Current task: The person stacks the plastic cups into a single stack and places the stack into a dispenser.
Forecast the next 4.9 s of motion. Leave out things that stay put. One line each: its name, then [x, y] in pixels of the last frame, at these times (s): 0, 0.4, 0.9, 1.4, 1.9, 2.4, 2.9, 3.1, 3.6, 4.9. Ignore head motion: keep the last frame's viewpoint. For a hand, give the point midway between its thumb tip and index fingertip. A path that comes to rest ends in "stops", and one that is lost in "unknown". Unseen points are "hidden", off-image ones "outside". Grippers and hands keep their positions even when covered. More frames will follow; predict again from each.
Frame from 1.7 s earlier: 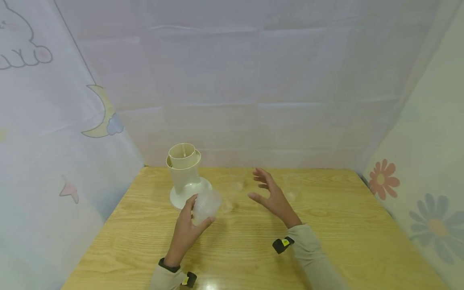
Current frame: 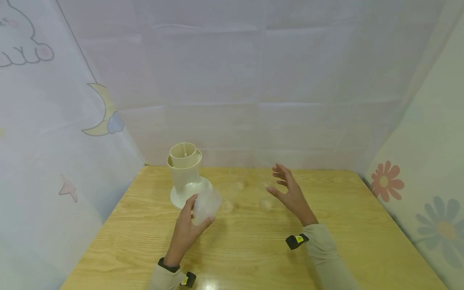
right hand: [278, 177] [282, 175] [294, 171] [299, 169] [304, 169] [309, 169] [310, 172] [310, 173] [307, 178] [303, 178]

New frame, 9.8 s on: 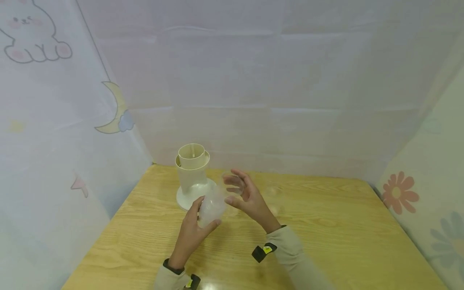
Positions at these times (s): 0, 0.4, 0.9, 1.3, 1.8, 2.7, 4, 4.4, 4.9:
clear plastic cup: [225, 188] [217, 198] hidden hidden hidden hidden hidden hidden hidden
right hand: [233, 185] [227, 194] [230, 195] [234, 192] [239, 190] [249, 187] [266, 183] [274, 181] [282, 181]

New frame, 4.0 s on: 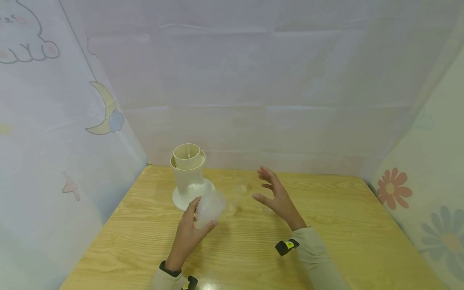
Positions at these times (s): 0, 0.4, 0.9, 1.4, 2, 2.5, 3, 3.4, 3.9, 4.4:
right hand: [263, 182] [270, 180] [279, 180] [282, 181] [283, 186] [283, 190] [278, 193] [277, 195] [276, 193] [277, 191]

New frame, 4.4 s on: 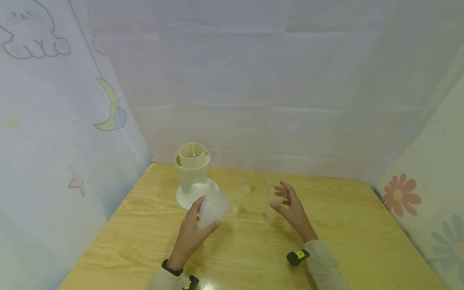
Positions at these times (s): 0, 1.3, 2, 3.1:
clear plastic cup: [274, 199] [272, 191] [268, 187] [248, 185]
right hand: [281, 193] [280, 186] [280, 182] [262, 178]

